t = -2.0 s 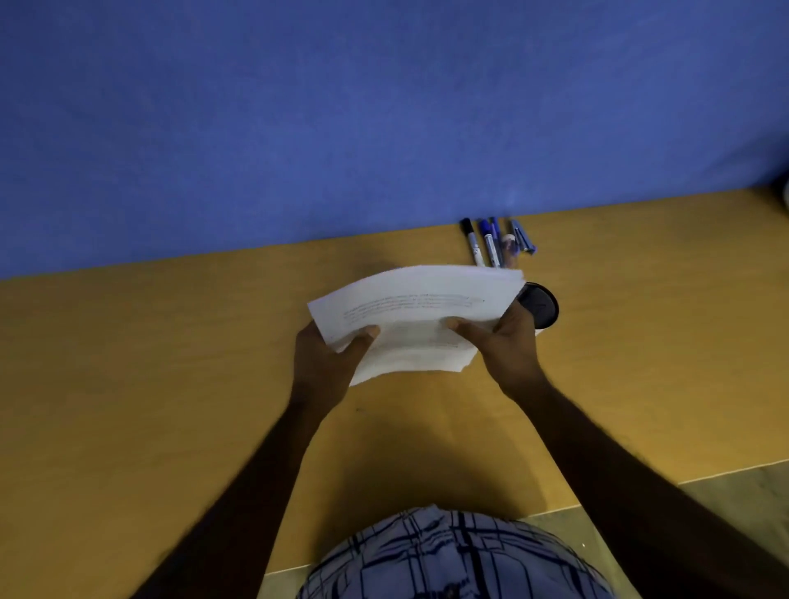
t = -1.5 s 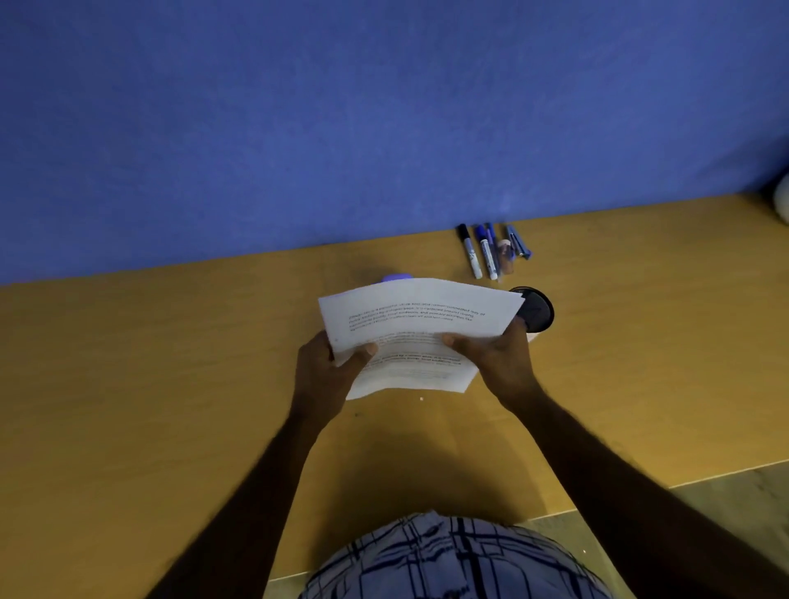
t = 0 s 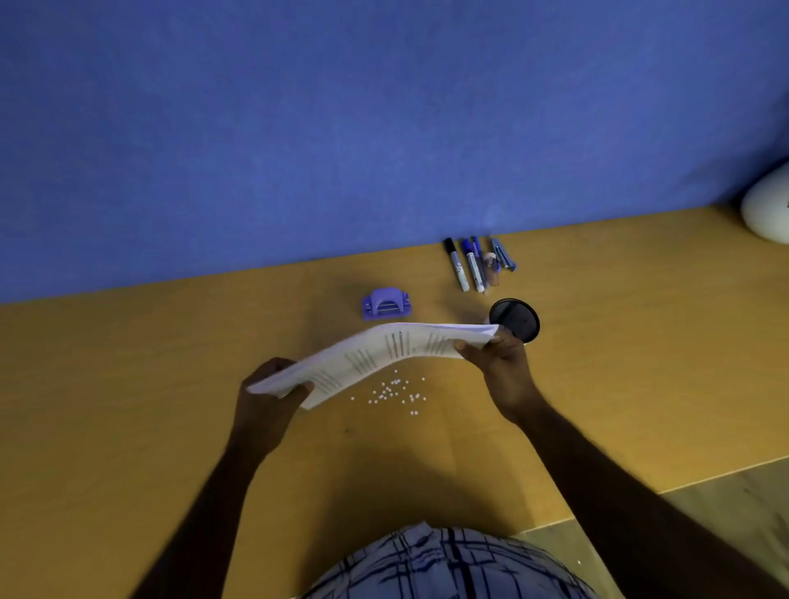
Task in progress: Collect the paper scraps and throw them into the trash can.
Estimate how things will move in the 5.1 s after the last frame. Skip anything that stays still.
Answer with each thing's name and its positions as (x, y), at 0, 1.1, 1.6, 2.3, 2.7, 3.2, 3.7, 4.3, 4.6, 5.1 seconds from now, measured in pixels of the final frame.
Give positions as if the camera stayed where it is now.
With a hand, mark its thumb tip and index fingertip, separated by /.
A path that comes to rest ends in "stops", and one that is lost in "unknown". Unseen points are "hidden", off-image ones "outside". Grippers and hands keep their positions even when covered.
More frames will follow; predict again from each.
stack of printed paper sheets: (385, 346) (388, 348) (386, 333) (368, 339) (311, 376) (245, 425) stops
left hand: (310, 390)/(309, 371) (328, 378)/(319, 365) (286, 361)/(237, 358) (322, 378)/(326, 381) (245, 403)/(252, 398) (181, 434)/(176, 425) (185, 433)/(187, 429) (226, 431)/(197, 418) (329, 421)/(306, 388) (406, 425)/(364, 374)
right hand: (456, 348)/(451, 334) (453, 353)/(451, 334) (475, 330)/(470, 314) (459, 361)/(454, 350) (385, 382)/(384, 381) (307, 440)/(309, 439) (307, 447)/(315, 441) (384, 432)/(384, 416) (427, 426)/(443, 387) (429, 437)/(450, 387)

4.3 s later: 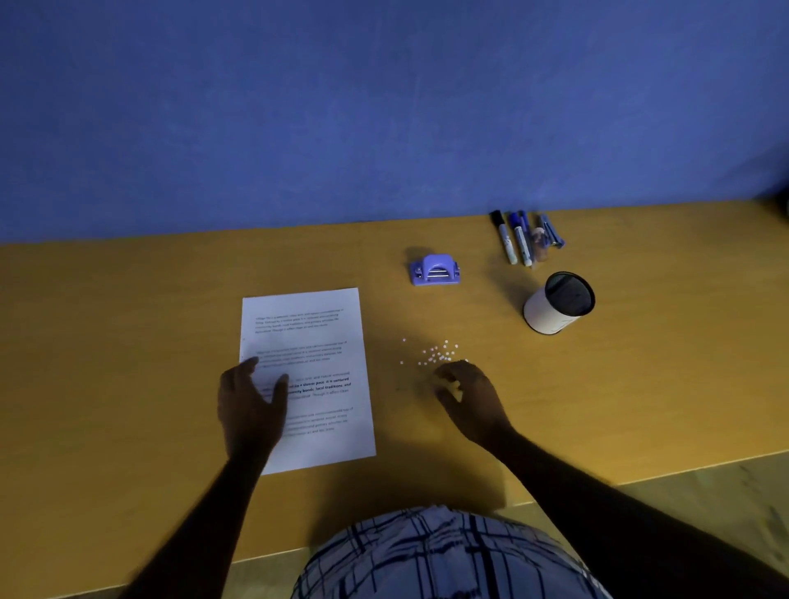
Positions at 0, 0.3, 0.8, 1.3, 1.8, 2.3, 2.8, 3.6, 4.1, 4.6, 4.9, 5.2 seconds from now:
small white paper scraps: (438, 353) (438, 353) (438, 353) (474, 372) (441, 372) (463, 373) (457, 382) (454, 381) (455, 382) (456, 383) (456, 383) (477, 359)
left hand: (284, 379)/(254, 365) (387, 377)/(363, 344) (457, 387)/(414, 337) (482, 413)/(460, 362) (445, 400)/(415, 346) (474, 417)/(442, 353) (461, 424)/(432, 365) (452, 432)/(420, 371) (453, 414)/(431, 363) (449, 408)/(430, 367) (447, 403)/(430, 367) (452, 394)/(431, 366)
right hand: (438, 391)/(437, 377) (478, 389)/(494, 354) (480, 400)/(499, 355) (477, 404)/(492, 366) (443, 389)/(440, 343) (487, 400)/(507, 357) (449, 413)/(465, 367) (447, 409)/(462, 363) (470, 411)/(446, 383) (470, 392)/(460, 384) (470, 374)/(462, 372) (491, 358)/(487, 347)

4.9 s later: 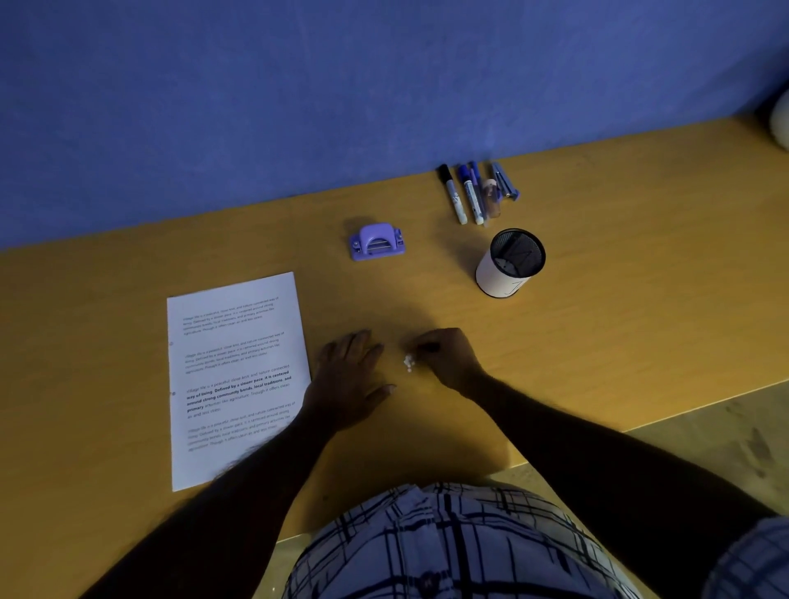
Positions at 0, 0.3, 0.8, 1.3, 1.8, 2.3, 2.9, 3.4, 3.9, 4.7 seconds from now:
small white paper scraps: (409, 361) (425, 335) (528, 246) (516, 253) (412, 361) (412, 361) (413, 359) (411, 356) (410, 356) (519, 247)
left hand: (392, 386)/(376, 348) (396, 376)/(377, 347) (424, 360)/(409, 330) (424, 359)/(408, 331) (405, 366)/(398, 338) (403, 366)/(398, 345) (406, 360)/(405, 351) (406, 356)/(402, 357) (402, 346)/(402, 343) (519, 238)/(514, 237)
right hand: (416, 353)/(408, 351) (432, 335)/(428, 323) (533, 252)/(533, 236) (535, 245)/(525, 237) (536, 251)/(524, 243) (472, 304)/(471, 298) (413, 371)/(419, 353) (410, 358)/(413, 355) (424, 346)/(419, 348) (532, 246)/(529, 246)

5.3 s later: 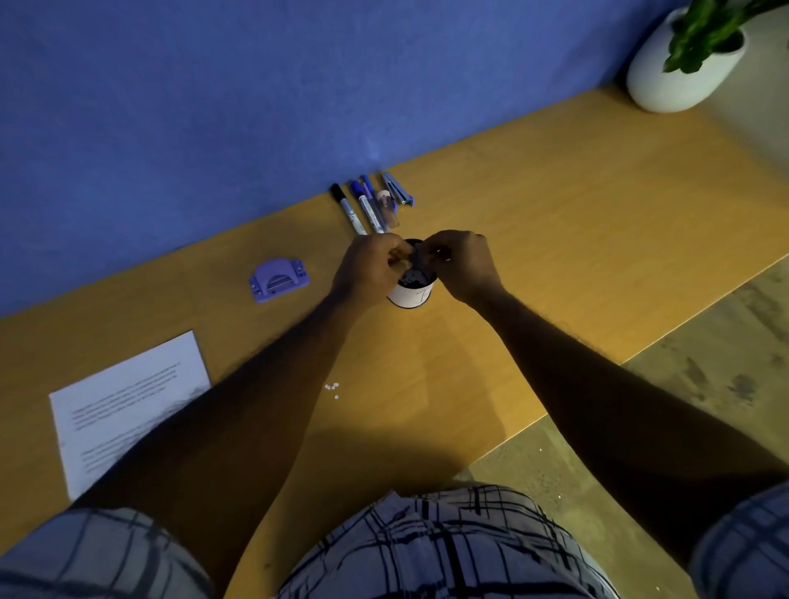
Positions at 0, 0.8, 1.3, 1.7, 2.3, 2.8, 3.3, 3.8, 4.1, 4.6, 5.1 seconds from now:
small white paper scraps: (414, 264) (331, 390) (331, 390) (330, 388) (330, 388) (330, 387) (400, 250) (331, 387) stops
left hand: (404, 261)/(408, 246) (331, 323)/(342, 317) (321, 396)/(318, 384) (324, 387)/(322, 384) (322, 386)/(322, 382) (304, 353)/(306, 352) (392, 245)/(391, 248) (385, 256)/(401, 242) (381, 269)/(383, 255) (316, 393)/(316, 387) (328, 388)/(323, 386)
right hand: (437, 258)/(423, 253) (406, 306)/(396, 302) (356, 408)/(352, 385) (334, 401)/(335, 378) (339, 387)/(334, 385) (362, 345)/(362, 354) (431, 252)/(425, 253) (446, 256)/(428, 249) (433, 263)/(428, 256) (369, 374)/(366, 370) (360, 362)/(360, 361)

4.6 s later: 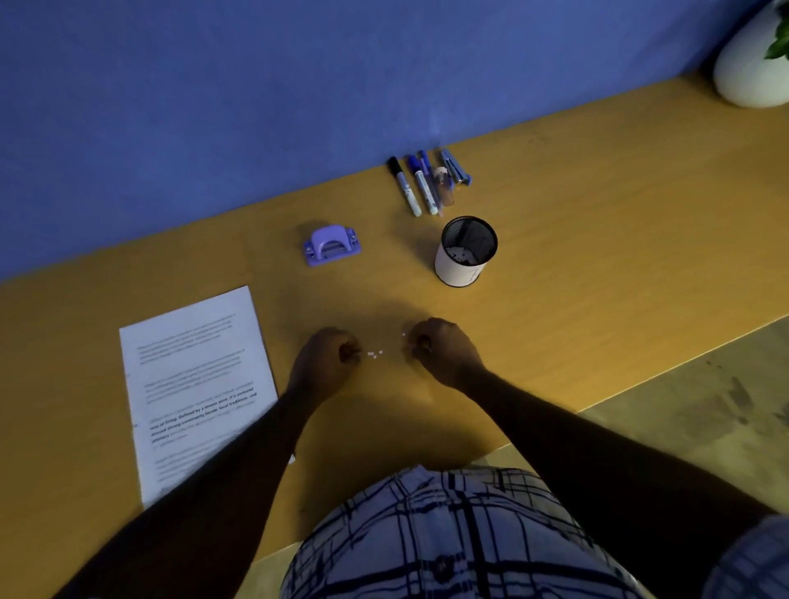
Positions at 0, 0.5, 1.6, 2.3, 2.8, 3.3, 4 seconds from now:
small white paper scraps: (375, 354) (374, 355) (464, 227) (379, 353) (376, 354) (375, 354) (353, 334)
left hand: (360, 357)/(360, 352) (371, 354)/(367, 352) (458, 221)/(454, 228) (392, 291)/(391, 286) (375, 358)/(369, 351) (373, 352)/(369, 351) (356, 333)/(349, 341)
right hand: (413, 346)/(410, 341) (405, 333)/(404, 332) (484, 237)/(483, 233) (447, 287)/(446, 286) (396, 354)/(394, 346) (383, 351)/(382, 346) (431, 330)/(431, 331)

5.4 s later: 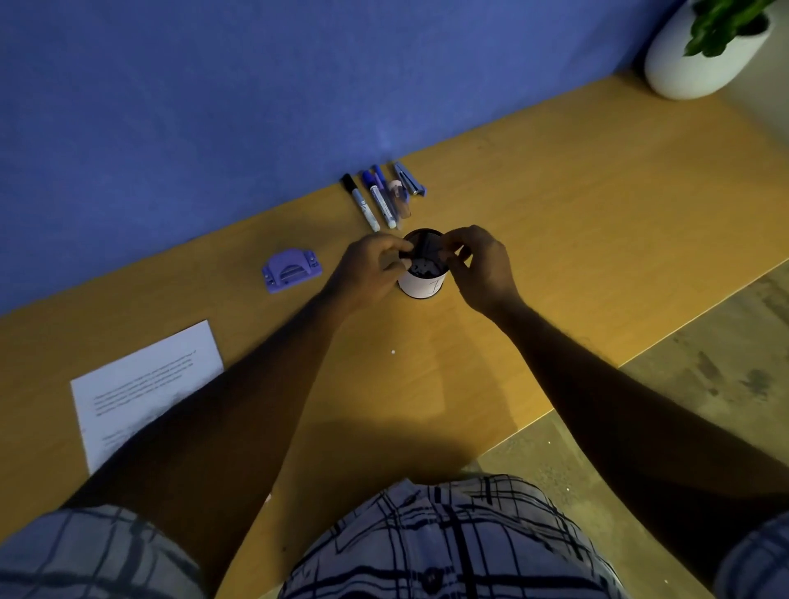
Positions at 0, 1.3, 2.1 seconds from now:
left hand: (403, 262)/(408, 245) (358, 395)/(343, 348) (355, 361)/(336, 323)
right hand: (450, 254)/(443, 244) (399, 345)/(399, 348) (441, 249)/(437, 248)

